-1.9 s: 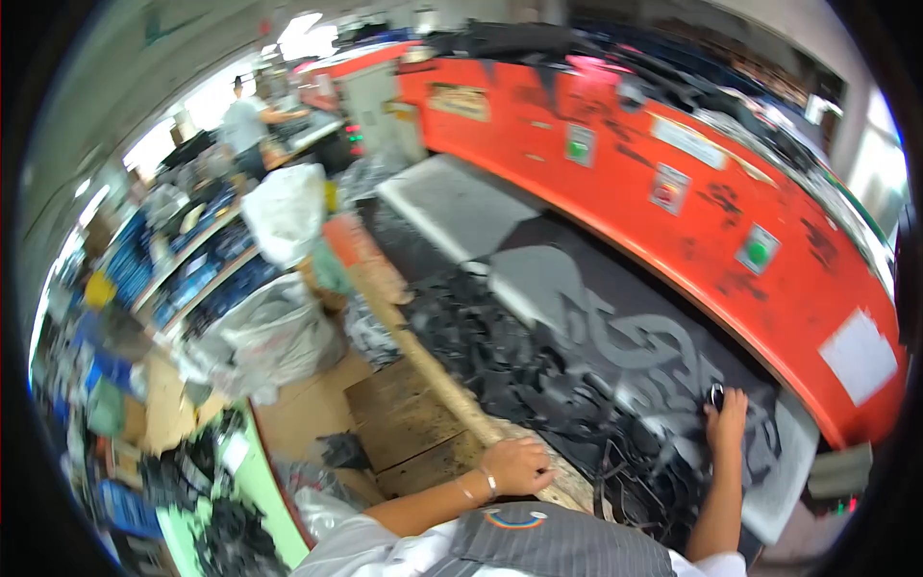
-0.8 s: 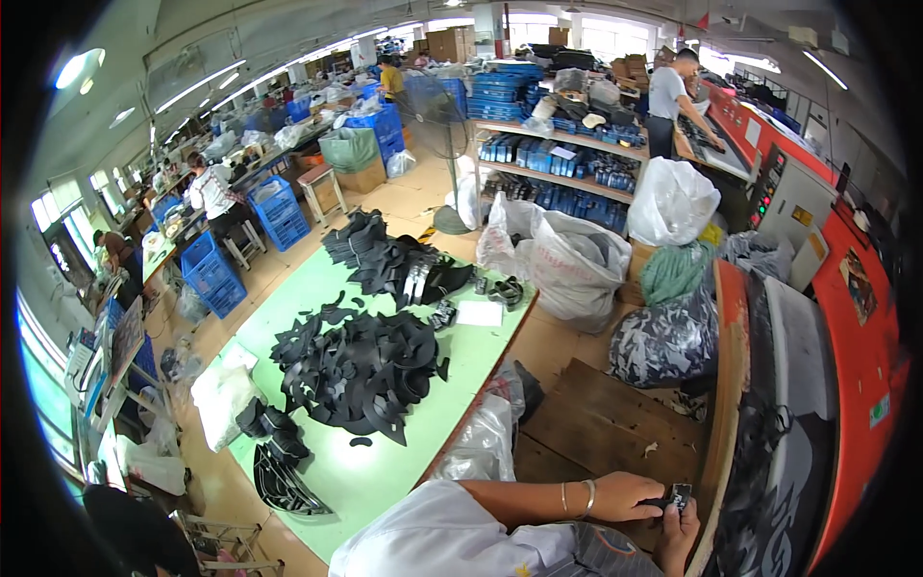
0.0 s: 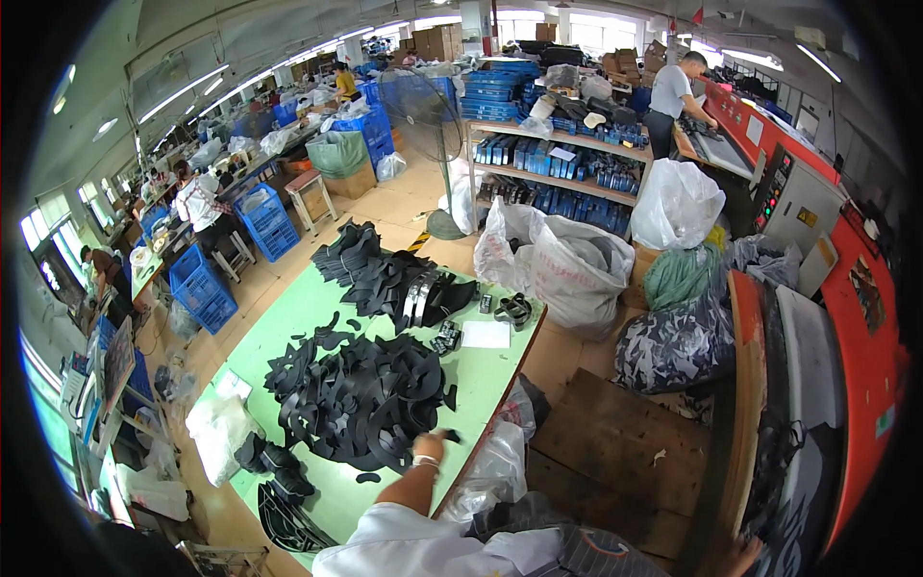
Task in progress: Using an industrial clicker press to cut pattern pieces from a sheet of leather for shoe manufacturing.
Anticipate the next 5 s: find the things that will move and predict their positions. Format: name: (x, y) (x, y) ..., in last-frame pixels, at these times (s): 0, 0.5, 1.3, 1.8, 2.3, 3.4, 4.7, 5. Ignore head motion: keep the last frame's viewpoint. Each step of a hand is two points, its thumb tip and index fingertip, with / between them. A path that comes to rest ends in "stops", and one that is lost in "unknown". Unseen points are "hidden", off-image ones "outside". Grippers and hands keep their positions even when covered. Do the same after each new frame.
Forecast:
black leather sheet: (793, 498) (793, 498) (787, 528) (781, 529) (784, 516) (776, 528) (773, 508) (777, 506)
left hand: (440, 436)/(440, 435) (465, 393)/(468, 401) (802, 443)/(809, 433) (800, 419)/(801, 412) (791, 344)/(783, 336) (791, 357)/(784, 345) (834, 363)/(830, 357) (838, 362)/(840, 355)
right hand: (743, 537)/(744, 541) (732, 567)/(746, 556) unknown

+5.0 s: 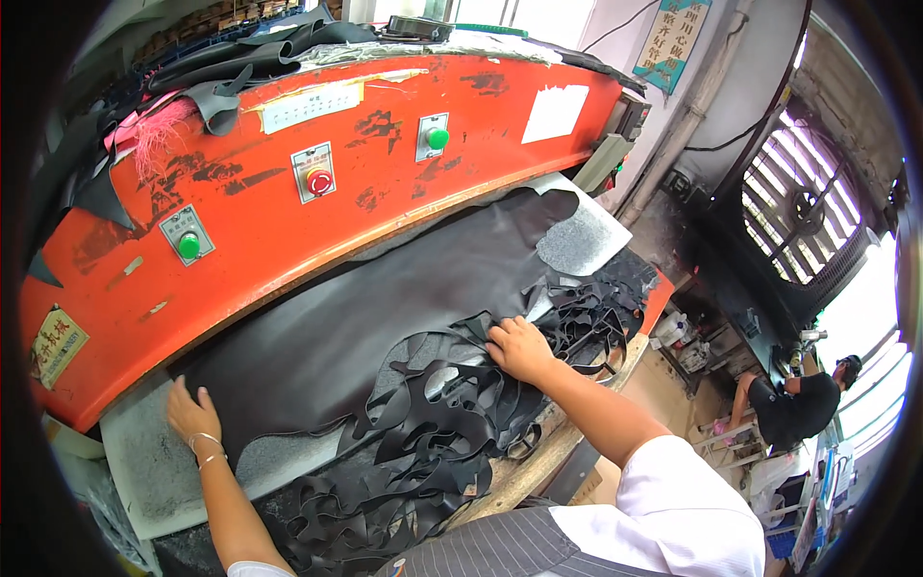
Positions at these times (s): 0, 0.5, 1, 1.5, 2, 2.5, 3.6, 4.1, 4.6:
large curved metal cutting die: (588, 346) (588, 346) (596, 346) (626, 358) (642, 422) (344, 524) (233, 499) (243, 431) (218, 431)
black leather sheet: (378, 317) (385, 314) (392, 322) (399, 330) (387, 348) stops
left hand: (187, 387)/(176, 385) (310, 372)/(289, 351) unknown
right hand: (489, 348)/(492, 333) (510, 357)/(508, 333) (578, 345)/(571, 326) (633, 398)/(637, 365) (681, 447)/(675, 406) (376, 562)/(361, 528) (251, 488)/(237, 481) (275, 449)/(271, 418) (249, 448)/(262, 412)

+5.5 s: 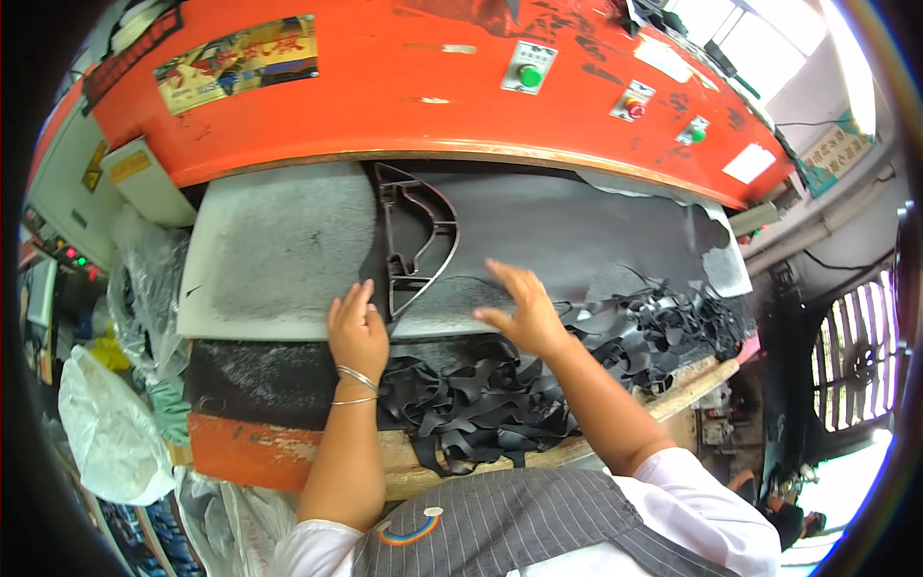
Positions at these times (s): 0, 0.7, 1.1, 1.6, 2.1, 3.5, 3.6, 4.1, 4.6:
large curved metal cutting die: (414, 235) (409, 243) (409, 247) (413, 254) (409, 265) (409, 265) (409, 265) (399, 242) (471, 187)
left hand: (369, 306)/(369, 283) (379, 336)/(368, 316) (377, 333)/(371, 325) (379, 330)/(369, 318) (624, 293)/(616, 290) (469, 404)/(451, 411) (457, 372)/(443, 361) (450, 341)/(427, 302) (435, 331)/(418, 299)
right hand: (477, 317)/(490, 263) (429, 298)/(445, 263) (430, 301)/(446, 266) (442, 298)/(452, 248) (773, 194)/(778, 200) (562, 338)/(538, 314) (516, 287)/(479, 269) (435, 243)/(424, 242) (517, 246)/(503, 204)

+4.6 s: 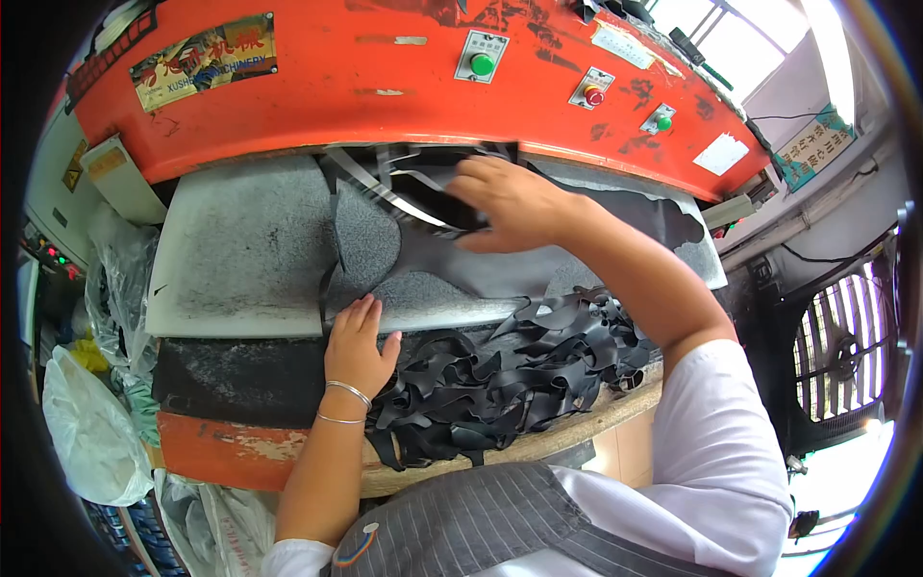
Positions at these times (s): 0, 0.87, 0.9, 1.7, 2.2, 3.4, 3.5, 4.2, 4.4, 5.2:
large curved metal cutting die: (421, 188) (475, 245) (475, 245) (483, 251) (490, 245) hidden hidden (496, 258) (497, 230) (542, 221)
sliding press table with white cutting board: (454, 320) (454, 320) (454, 320) (454, 320) (454, 320) (469, 302) (468, 301) (472, 331) stops
left hand: (393, 335)/(375, 303) (325, 261)/(314, 244) (304, 255)/(294, 240) (403, 255)/(391, 212) (404, 252)/(394, 211) (481, 445)/(463, 454) (474, 440)/(459, 450) (433, 292)/(424, 262) (427, 289)/(418, 259) (475, 261)/(465, 251)
right hand: (468, 247)/(454, 204) (561, 351)/(551, 322) (565, 350)/(558, 320) (501, 298)/(526, 277) (504, 296)/(527, 270) (563, 441)/(563, 413) (560, 438)/(560, 410) (468, 289)/(465, 282) (493, 248)/(490, 239) (563, 207)/(560, 203)

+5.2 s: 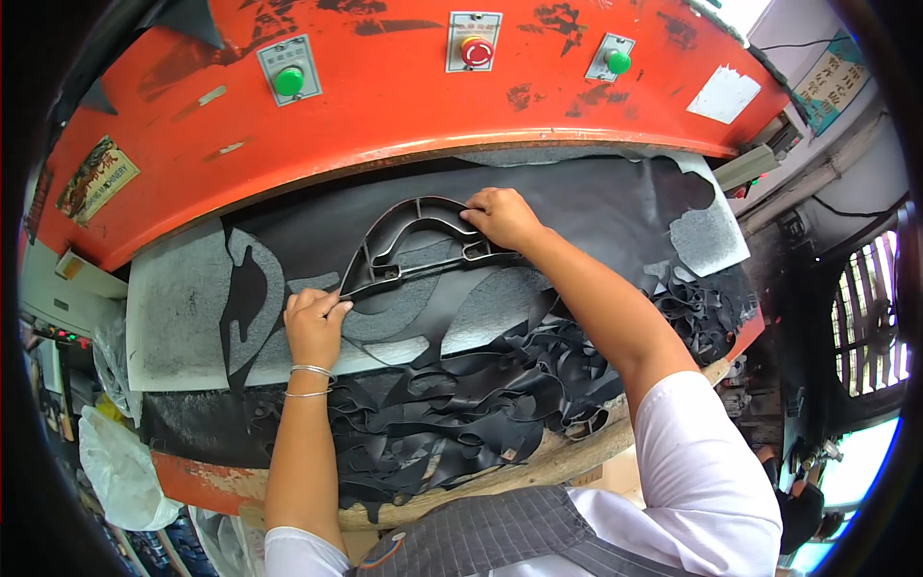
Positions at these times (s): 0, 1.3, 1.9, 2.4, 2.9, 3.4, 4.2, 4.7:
large curved metal cutting die: (423, 245) (441, 267) hidden hidden (424, 280) (532, 371) (515, 477) (487, 510)
sliding press table with white cutting board: (447, 353) (447, 353) (447, 353) (448, 333) (524, 324) stops
bunch of curved black leather cutouts: hidden hidden hidden hidden hidden (517, 343) outside outside
left hand: (347, 308)/(338, 297) (320, 296)/(309, 283) (467, 515)/(449, 520) (485, 525)/(473, 524) (343, 276)/(341, 256) (365, 295)/(363, 285) outside outside
right hand: (462, 216)/(465, 208) (657, 195)/(662, 164) (567, 487)/(570, 440) (536, 516)/(528, 499) (462, 297)/(474, 223) (552, 313)/(567, 270) (521, 418)/(505, 414) (525, 407)/(461, 360)

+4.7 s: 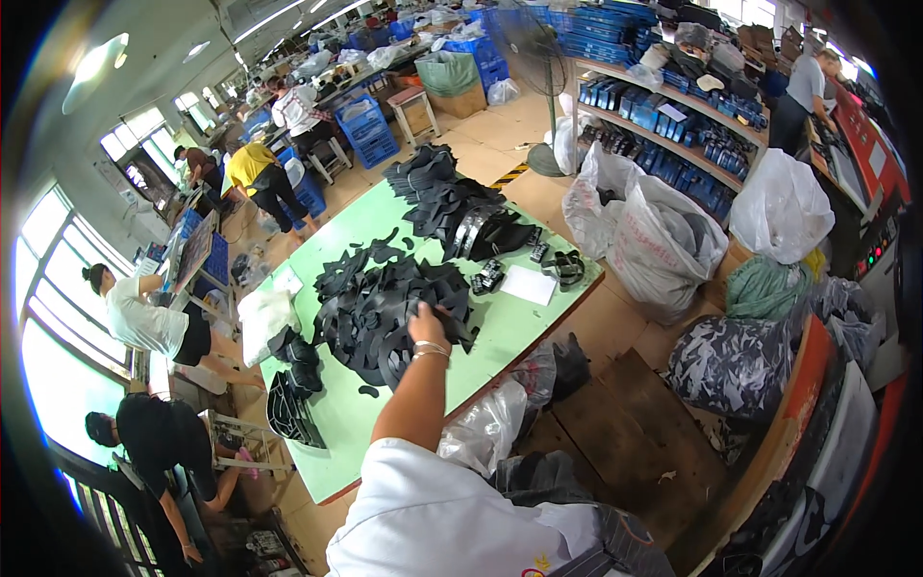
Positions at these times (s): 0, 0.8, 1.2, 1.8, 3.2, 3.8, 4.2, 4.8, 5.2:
large curved metal cutting die: (741, 555) (751, 511) hidden hidden hidden hidden hidden hidden hidden
left hand: (423, 301)/(427, 309) (647, 365)/(649, 368) (765, 485)/(766, 480) outside unknown
right hand: outside (772, 512)/(782, 522) unknown

